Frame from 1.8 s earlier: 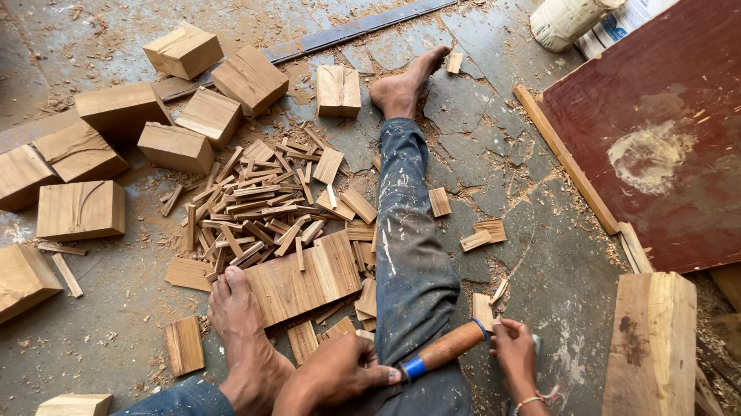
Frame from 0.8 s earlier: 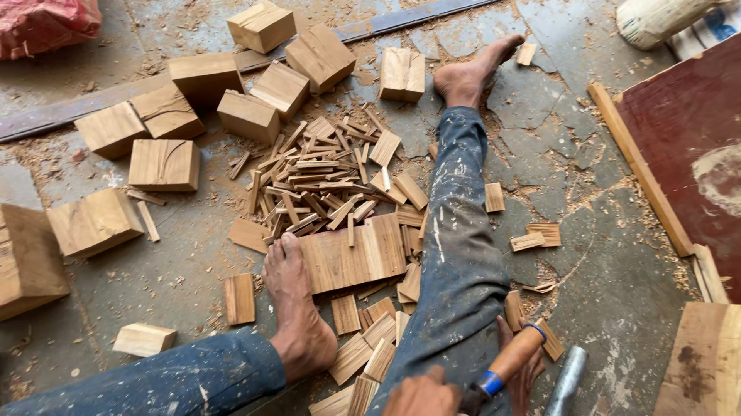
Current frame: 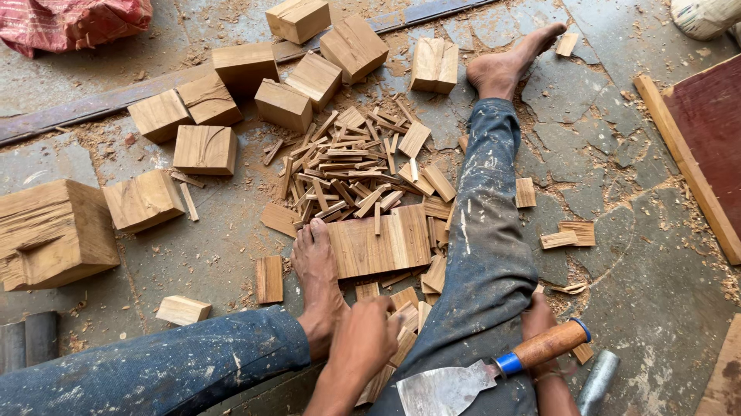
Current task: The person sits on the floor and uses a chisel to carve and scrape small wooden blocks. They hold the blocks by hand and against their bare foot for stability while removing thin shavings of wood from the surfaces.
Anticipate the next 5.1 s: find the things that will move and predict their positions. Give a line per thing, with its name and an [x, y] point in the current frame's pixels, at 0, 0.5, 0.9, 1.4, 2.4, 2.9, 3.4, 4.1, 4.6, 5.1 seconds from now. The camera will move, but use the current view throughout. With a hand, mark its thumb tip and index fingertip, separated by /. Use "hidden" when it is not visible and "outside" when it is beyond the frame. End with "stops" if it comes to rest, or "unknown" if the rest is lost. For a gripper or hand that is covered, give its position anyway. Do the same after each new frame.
wide chisel with wooden handle and blue collar: [509, 363] [501, 359] [520, 350] [524, 347] [514, 350] [476, 276] [373, 230] [379, 224] [379, 238] [369, 241]
small thin wooden slat: hidden hidden [411, 305] [380, 242] [367, 240] stops
left hand: [397, 319]/[388, 310] [397, 332]/[385, 312] [396, 309]/[407, 300] [376, 253]/[381, 236] [374, 245]/[372, 233] [372, 251]/[371, 239] [372, 247]/[371, 234] [367, 250]/[364, 235] [370, 245]/[373, 238] [364, 245]/[365, 235]
right hand: [525, 282]/[528, 284] [574, 298]/[549, 294] [564, 284]/[545, 288] [564, 281]/[546, 285] [571, 281]/[548, 291] [565, 235]/[561, 269] [392, 172]/[401, 197] [378, 161]/[388, 188] [395, 180]/[403, 201] [369, 201]/[376, 218]

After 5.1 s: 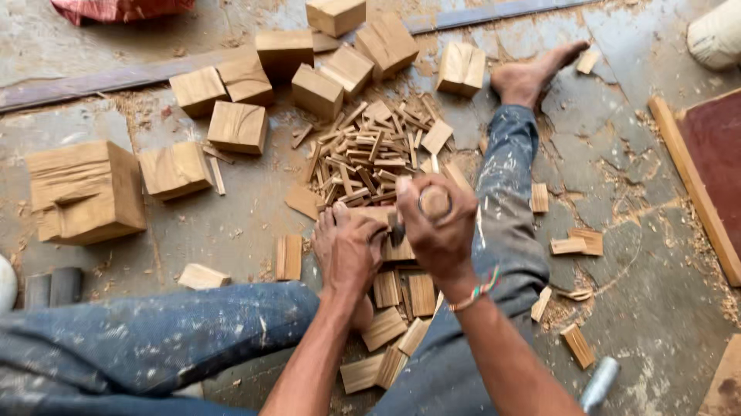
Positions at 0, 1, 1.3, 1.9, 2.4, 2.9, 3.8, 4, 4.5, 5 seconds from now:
wide chisel with wooden handle and blue collar: [405, 220] [432, 225] [448, 220] [440, 195] [408, 209] [406, 212] [407, 206] [412, 197] [411, 207] [410, 200]
left hand: [383, 235]/[385, 225] [372, 229]/[370, 220] [375, 232]/[376, 223] [385, 244]/[383, 232] [384, 243]/[382, 232] [383, 243]/[381, 233] [376, 233]/[379, 222] [370, 235]/[374, 217] [376, 235]/[374, 225] [376, 240]/[374, 228]
right hand: [408, 184]/[412, 201] [466, 177]/[466, 200] [474, 174]/[476, 198] [452, 146]/[457, 175] [412, 156]/[420, 182] [408, 160]/[416, 190] [401, 168]/[412, 185] [391, 168]/[403, 183] [385, 177]/[397, 191] [384, 183]/[394, 200]

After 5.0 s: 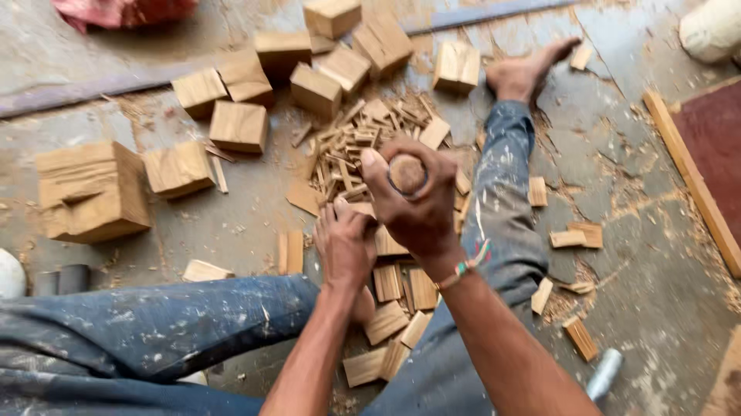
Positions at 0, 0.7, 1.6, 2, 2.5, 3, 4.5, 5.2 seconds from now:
wide chisel with wooden handle and blue collar: [403, 178] [396, 197] [412, 183] [397, 181] [379, 186] [375, 195] [387, 218] [386, 191]
small thin wooden slat: hidden [373, 224] [363, 224] [364, 223] [365, 225] [363, 223] [363, 208] [370, 228]
left hand: [375, 229]/[372, 217] [367, 226]/[367, 217] [364, 225]/[364, 217] [363, 226]/[364, 215] [366, 227]/[364, 220] [367, 226]/[364, 218] [365, 212]/[364, 206] [373, 230]/[369, 222]
right hand: [377, 163]/[388, 179] [369, 166]/[382, 184] [414, 129]/[418, 153] [388, 129]/[400, 149] [381, 127]/[393, 151] [372, 138]/[382, 161] [393, 168]/[400, 188] [388, 139]/[397, 164]

